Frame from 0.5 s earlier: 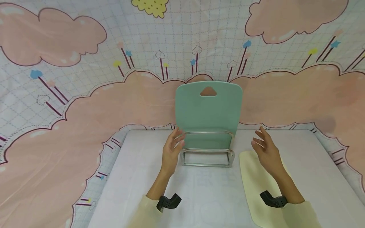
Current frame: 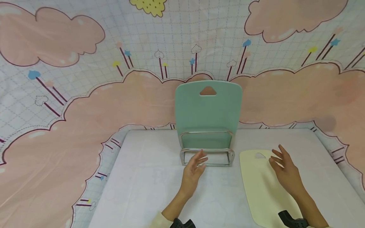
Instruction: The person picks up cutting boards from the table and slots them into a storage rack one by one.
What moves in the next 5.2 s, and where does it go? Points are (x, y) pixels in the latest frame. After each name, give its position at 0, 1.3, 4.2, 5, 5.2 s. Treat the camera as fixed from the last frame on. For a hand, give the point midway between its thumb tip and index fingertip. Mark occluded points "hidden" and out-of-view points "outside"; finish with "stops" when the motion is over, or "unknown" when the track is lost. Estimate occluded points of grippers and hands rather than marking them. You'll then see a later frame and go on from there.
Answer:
cream cutting board: (268, 188) (268, 188) (280, 168) (284, 150) (282, 148)
left hand: (200, 158) (236, 177) (251, 155) (248, 147) (247, 145)
right hand: (271, 151) (289, 176) unknown

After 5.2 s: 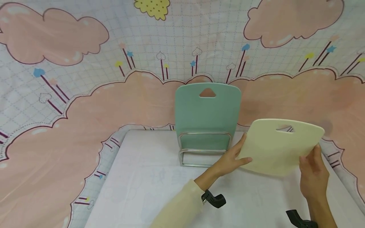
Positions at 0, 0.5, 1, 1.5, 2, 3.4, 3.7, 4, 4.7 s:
cream cutting board: (278, 148) (270, 144) (263, 142) (259, 141) (250, 140) (235, 139) (231, 139) (228, 139) (218, 140)
left hand: (244, 145) (235, 142) (229, 142) (225, 141) (217, 141) (204, 140) (201, 141) (198, 142) (189, 143)
right hand: (304, 149) (296, 144) (289, 143) (285, 141) (277, 140) (255, 141) (249, 147) (252, 140) (242, 140)

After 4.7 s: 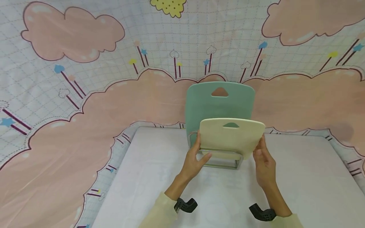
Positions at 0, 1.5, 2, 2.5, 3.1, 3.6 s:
cream cutting board: (230, 140) (219, 143) (218, 143) (218, 142) stops
left hand: (200, 142) (193, 144) (192, 145) (193, 143) (193, 141) (193, 139)
right hand: (255, 142) (242, 144) (241, 145) (239, 143) (237, 141) (236, 140)

